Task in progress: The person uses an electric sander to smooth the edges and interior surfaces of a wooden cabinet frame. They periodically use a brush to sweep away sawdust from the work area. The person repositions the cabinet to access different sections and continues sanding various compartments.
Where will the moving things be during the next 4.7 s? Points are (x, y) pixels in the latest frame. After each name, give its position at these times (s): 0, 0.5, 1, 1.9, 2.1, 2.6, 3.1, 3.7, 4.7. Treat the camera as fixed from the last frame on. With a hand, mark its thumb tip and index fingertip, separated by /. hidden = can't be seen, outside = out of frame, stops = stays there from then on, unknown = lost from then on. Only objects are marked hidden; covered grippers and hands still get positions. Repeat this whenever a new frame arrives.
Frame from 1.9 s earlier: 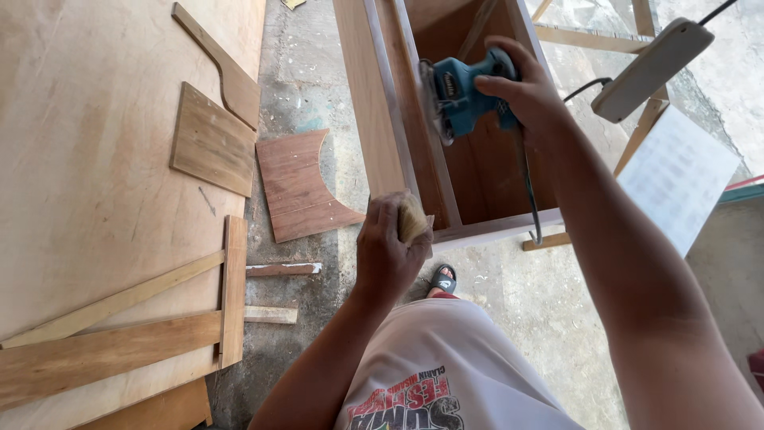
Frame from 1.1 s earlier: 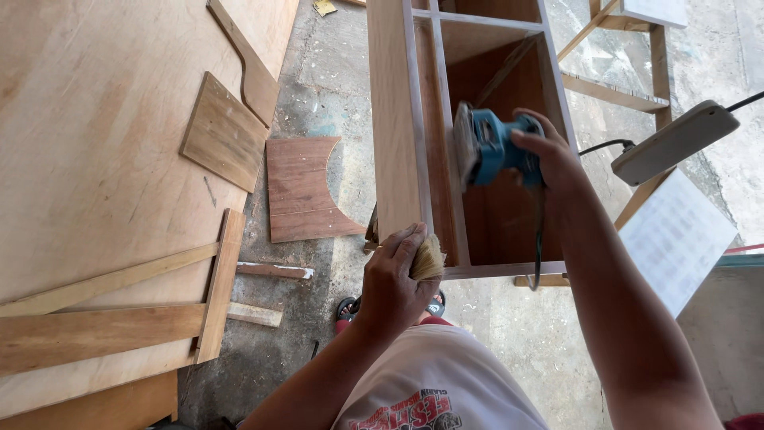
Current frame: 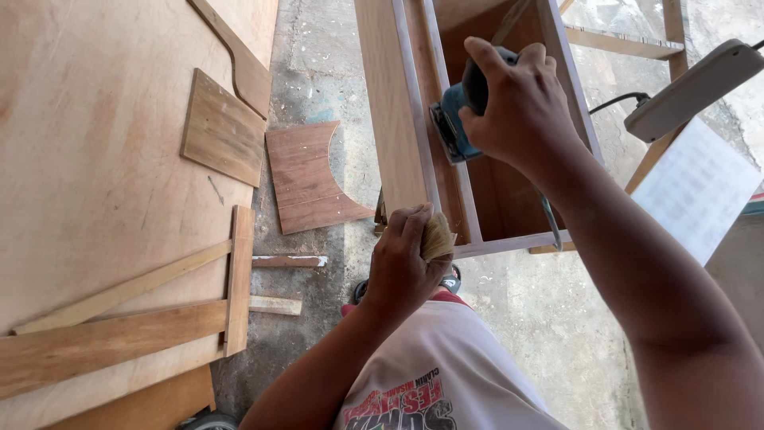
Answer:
teal electric palm sander: (466, 110) (481, 134) (470, 86) (446, 60) (454, 100) (452, 71) (564, 192) (745, 246) (701, 207)
black-handled paintbrush: (434, 238) (435, 234) (436, 234) (432, 236) (432, 233) (430, 236) (391, 195) (548, 213) (636, 227)
left hand: (440, 247)/(430, 207) (443, 245)/(431, 209) (442, 248)/(430, 206) (441, 247)/(429, 208) (441, 243)/(429, 209) (447, 239)/(431, 208) (415, 197)/(400, 182) (556, 215)/(564, 177) (633, 240)/(644, 198)
right hand: (466, 120)/(469, 44) (482, 135)/(489, 63) (469, 79)/(479, 11) (447, 50)/outside (455, 100)/(452, 34) (448, 111)/(442, 48) (553, 219)/(558, 146) (749, 249)/outside (685, 204)/(722, 194)

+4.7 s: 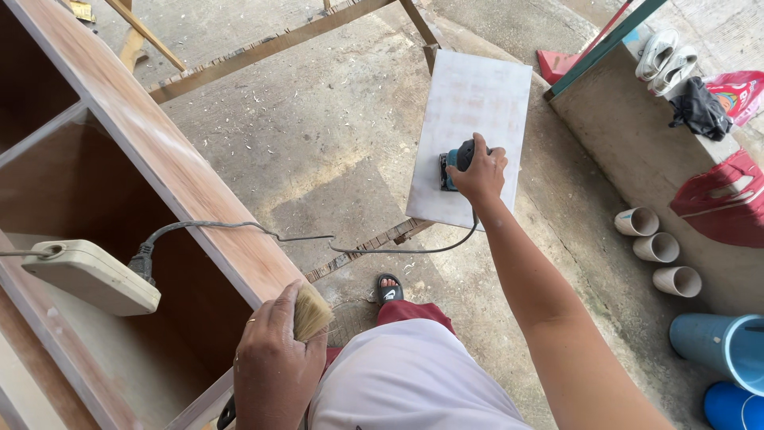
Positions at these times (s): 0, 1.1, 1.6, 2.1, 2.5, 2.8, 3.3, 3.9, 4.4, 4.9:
black-handled paintbrush: (307, 317) (259, 347) outside outside outside outside outside outside outside outside
left hand: (318, 325)/(298, 282) (265, 354)/(246, 320) outside outside outside outside outside outside outside outside
right hand: (448, 168)/(475, 136) (399, 212)/(402, 177) outside outside outside outside outside outside outside outside

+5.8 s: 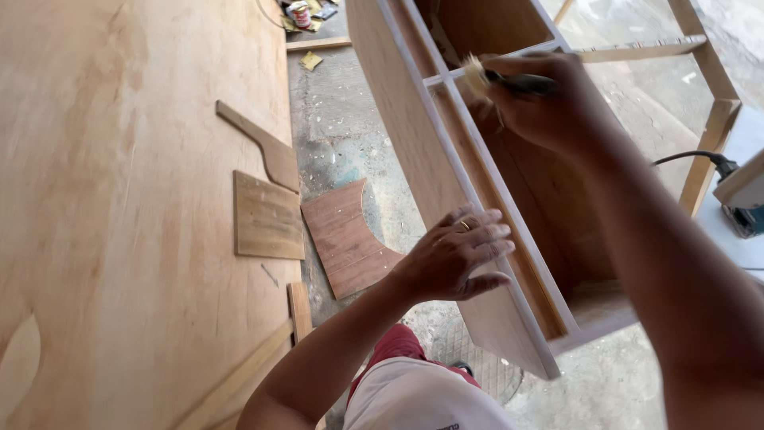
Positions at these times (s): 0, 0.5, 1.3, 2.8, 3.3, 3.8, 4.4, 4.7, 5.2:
black-handled paintbrush: (504, 80) (469, 71) (459, 78) (437, 18) outside outside outside outside outside
left hand: (511, 282)/(510, 247) (485, 231)/(493, 207) (483, 231)/(489, 210) (441, 166)/(451, 132) (444, 163)/(447, 137) (439, 163)/(446, 131) (386, 70)/(399, 33) (383, 47)/(393, 13) outside
right hand: (485, 92)/(483, 71) (458, 90)/(454, 86) (444, 80)/(432, 73) (433, 29)/(422, 18) unknown

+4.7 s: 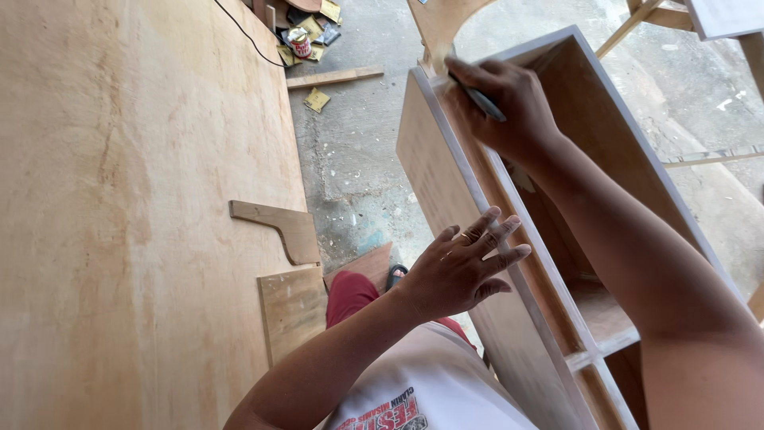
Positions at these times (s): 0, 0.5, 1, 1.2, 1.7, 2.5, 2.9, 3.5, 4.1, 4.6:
black-handled paintbrush: (468, 88) (504, 50) (606, 375) outside (652, 418) (589, 357) (594, 348) (648, 408) outside outside
left hand: (510, 284)/(527, 247) (451, 193)/(464, 152) (453, 170)/(464, 155) (477, 247)/(501, 225) (504, 273)/(533, 282) (511, 294)/(522, 258) (491, 268)/(509, 238) (542, 331)/(555, 312) outside outside
right hand: (450, 92)/(439, 71) (489, 51)/(486, 29) (587, 373)/(567, 361) (654, 415)/(633, 427) (616, 400)/(611, 384) (577, 361)/(540, 302) (582, 348)/(545, 300) (646, 403)/(658, 365) outside outside

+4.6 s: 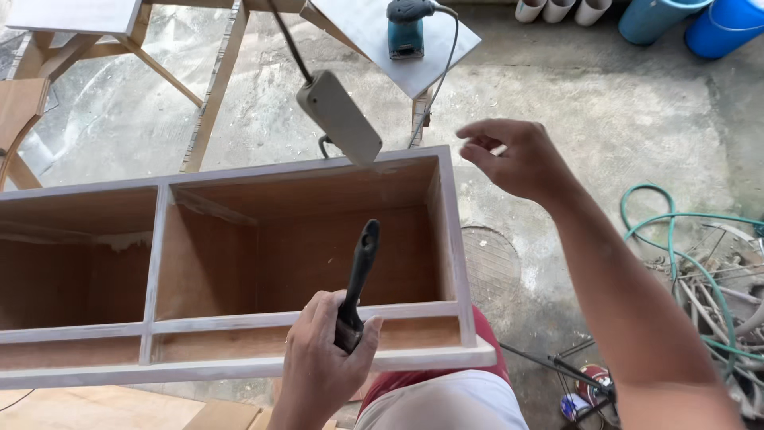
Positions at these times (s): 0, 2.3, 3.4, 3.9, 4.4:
teal electric palm sander: (407, 29) hidden (2, 383) outside outside
black-handled paintbrush: (353, 299) (291, 385) (59, 400) (1, 400) (44, 403)
left hand: (375, 325)/(353, 315) (272, 394)/(274, 363) (21, 405)/(45, 372) outside (60, 403)/(57, 381)

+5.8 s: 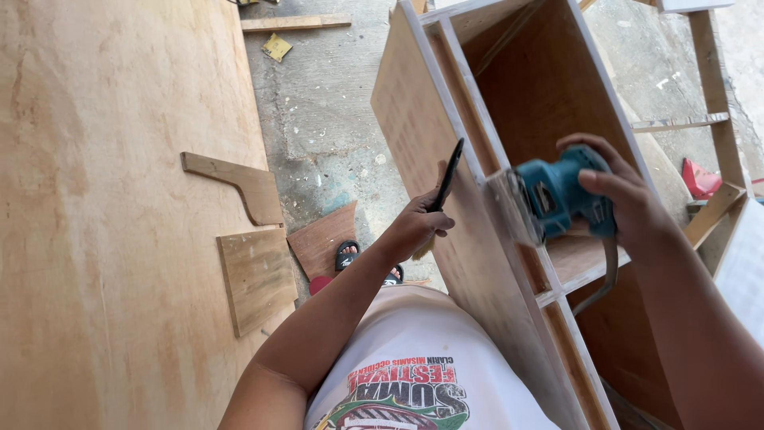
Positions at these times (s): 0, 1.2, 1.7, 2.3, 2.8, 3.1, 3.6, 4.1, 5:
teal electric palm sander: (552, 197) (486, 36) outside outside (461, 1) (475, 75) (540, 245) (536, 159) (481, 25)
black-handled paintbrush: (439, 201) (440, 197) (438, 197) (436, 196) (435, 196) (417, 192) (424, 193) stops
left hand: (449, 224)/(456, 167) (446, 222)/(454, 166) (442, 222)/(452, 163) (440, 220)/(448, 162) (443, 221)/(446, 163) (433, 221)/(449, 170) (440, 216)/(452, 168) (449, 219)/(460, 185) (441, 221)/(453, 184)
right hand: (581, 181)/(563, 149) (514, 10)/outside outside outside outside (493, 52)/(494, 18) (554, 243)/(564, 183) (567, 134)/(545, 101) outside

